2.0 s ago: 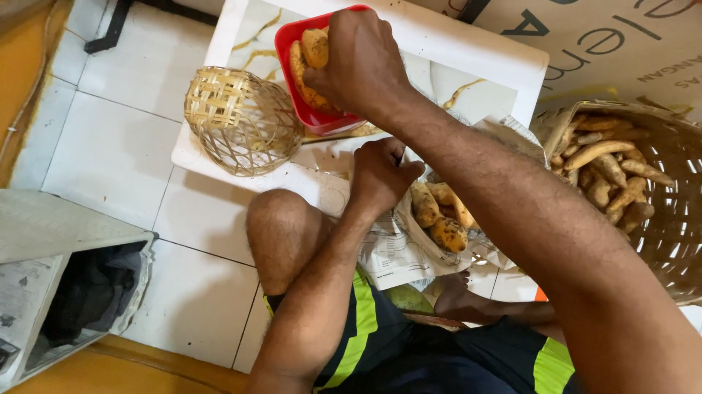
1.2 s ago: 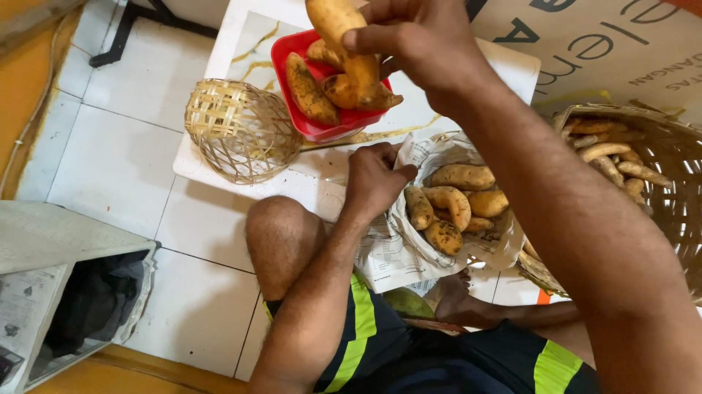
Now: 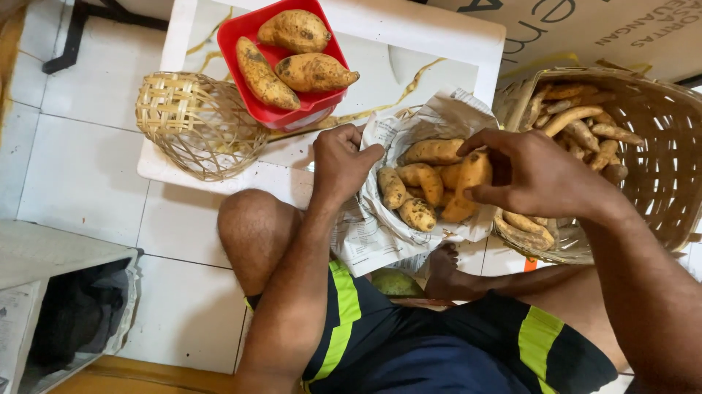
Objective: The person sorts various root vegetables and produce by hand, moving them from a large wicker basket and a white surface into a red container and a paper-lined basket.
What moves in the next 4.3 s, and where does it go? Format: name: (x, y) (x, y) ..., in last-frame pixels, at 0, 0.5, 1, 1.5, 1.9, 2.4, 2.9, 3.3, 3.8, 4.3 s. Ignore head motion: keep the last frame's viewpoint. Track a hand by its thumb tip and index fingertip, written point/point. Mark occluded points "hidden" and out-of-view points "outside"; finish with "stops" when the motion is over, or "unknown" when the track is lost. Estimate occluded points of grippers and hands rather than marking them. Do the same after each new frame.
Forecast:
orange sweet potato with a dark spot: (469, 184) (463, 198) (451, 201) stops
pointed sweet potato: (315, 72) (315, 72) (315, 72) (315, 72) (308, 71) (311, 72) (314, 62) (394, 95) (406, 149) (399, 146)
right hand: (478, 194)/(469, 157) (472, 183)/(483, 170) (461, 161)/(469, 152) (356, 91)/(349, 59) (346, 85)/(340, 67) (345, 77)/(342, 65) (345, 62)/(347, 54) (429, 74)/(440, 72) (419, 143)/(425, 144) (404, 168)/(408, 146)

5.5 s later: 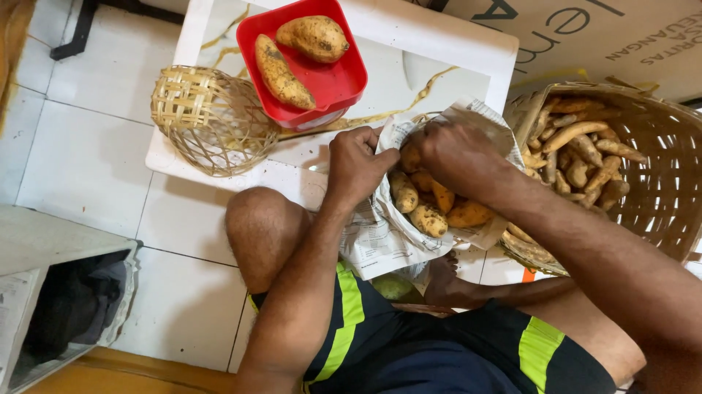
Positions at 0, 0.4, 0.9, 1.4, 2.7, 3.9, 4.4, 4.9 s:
left hand: (388, 155)/(379, 161) (389, 155)/(378, 160) (391, 154)/(383, 152) (389, 154)/(381, 154) (389, 156)/(383, 158) (391, 157)/(383, 160) (392, 154)/(379, 145) (388, 149)/(377, 146)
right hand: (432, 153)/(434, 150) (423, 152)/(431, 149) (422, 145)/(419, 141) (430, 144)/(436, 149) (434, 153)/(441, 149) (433, 140)/(427, 128) (298, 91)/(301, 81) (295, 95)/(297, 86)

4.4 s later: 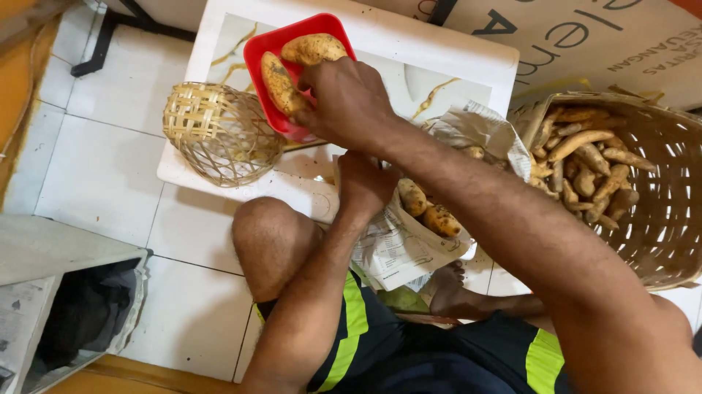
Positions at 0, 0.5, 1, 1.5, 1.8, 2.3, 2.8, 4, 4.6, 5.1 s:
long speckled sweet potato: (282, 86) (278, 81) (282, 79) (368, 90) (426, 133) (433, 162) (424, 178) hidden hidden (418, 179)
right hand: (304, 103)/(307, 93) (302, 106)/(304, 98) (303, 102)/(306, 96) (402, 74)/(394, 73) (457, 89)/(413, 84) (442, 151)/(455, 146) (435, 199)/(457, 192) (459, 152)/(473, 135) (447, 181)/(443, 158) (434, 199)/(427, 173)

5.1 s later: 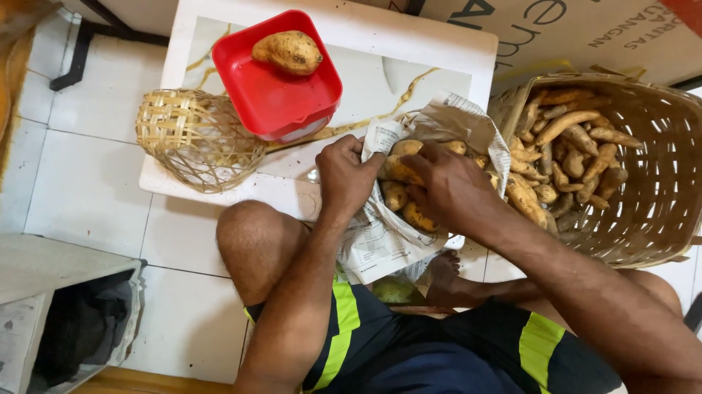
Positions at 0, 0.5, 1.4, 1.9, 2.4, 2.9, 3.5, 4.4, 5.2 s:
orange sweet potato with a dark spot: (463, 195) (463, 195) (463, 195) (463, 195) (463, 195) (460, 203) (476, 159) (414, 138) (413, 134)
right hand: (416, 189)/(408, 164) (414, 192)/(404, 180) (420, 188)/(412, 180) (429, 188)/(431, 184) (458, 144)/(455, 135) (479, 212)/(467, 187) (494, 164)/(516, 179) (430, 151)/(424, 125) (435, 134)/(433, 131)

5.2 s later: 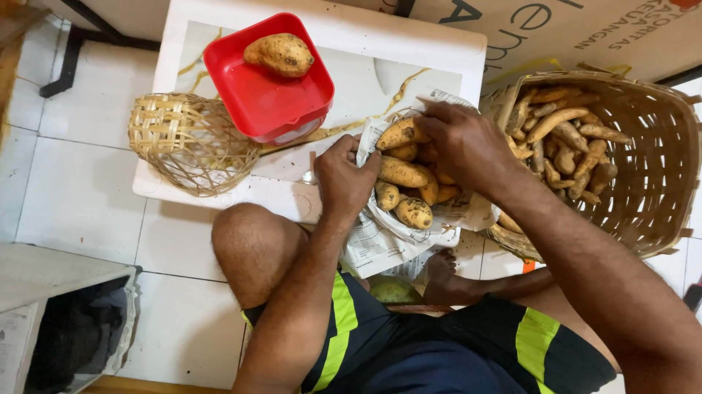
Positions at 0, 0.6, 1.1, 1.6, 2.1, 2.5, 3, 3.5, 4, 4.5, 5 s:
plump sweet potato: (281, 55) (281, 55) (267, 51) (268, 56) (422, 118) (429, 154) (426, 167) (419, 158) (412, 158) (417, 150) (431, 162)
right hand: (425, 132)/(424, 129) (345, 92)/(337, 68) (286, 56)/(278, 37) (277, 64)/(276, 38) (433, 138)/(450, 100) (446, 171)/(451, 148) (434, 195)/(453, 177) (444, 178)/(439, 150) (432, 179)/(427, 157) (437, 182)/(432, 144) (452, 230)/(447, 225)

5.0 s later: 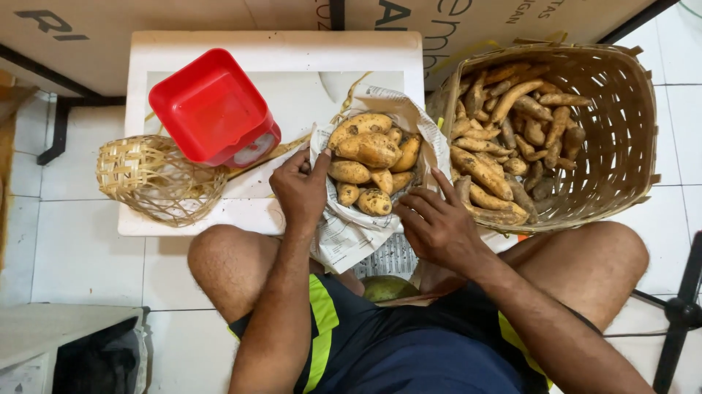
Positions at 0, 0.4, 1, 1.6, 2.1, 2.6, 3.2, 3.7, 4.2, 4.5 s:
newspaper sheet: (349, 233) (346, 234) (348, 236) (346, 227) (317, 220) (300, 200) (308, 182) (393, 179) (421, 163) (411, 165)
left hand: (323, 154)/(321, 160) (339, 149)/(334, 149) (343, 151)/(336, 142) (310, 193)/(316, 207) (345, 258)/(343, 245) (312, 243)/(322, 224) (256, 216)/(294, 176) (311, 201)/(345, 128) (445, 169)/(404, 126) (394, 139)/(347, 103)
right hand: (403, 213)/(397, 209) (400, 221)/(393, 224) (404, 211)/(383, 186) (407, 214)/(381, 187) (410, 209)/(382, 188) (414, 209)/(384, 184) (417, 208)/(387, 185) (410, 208)/(392, 177) (412, 212)/(402, 192) (413, 204)/(406, 187)

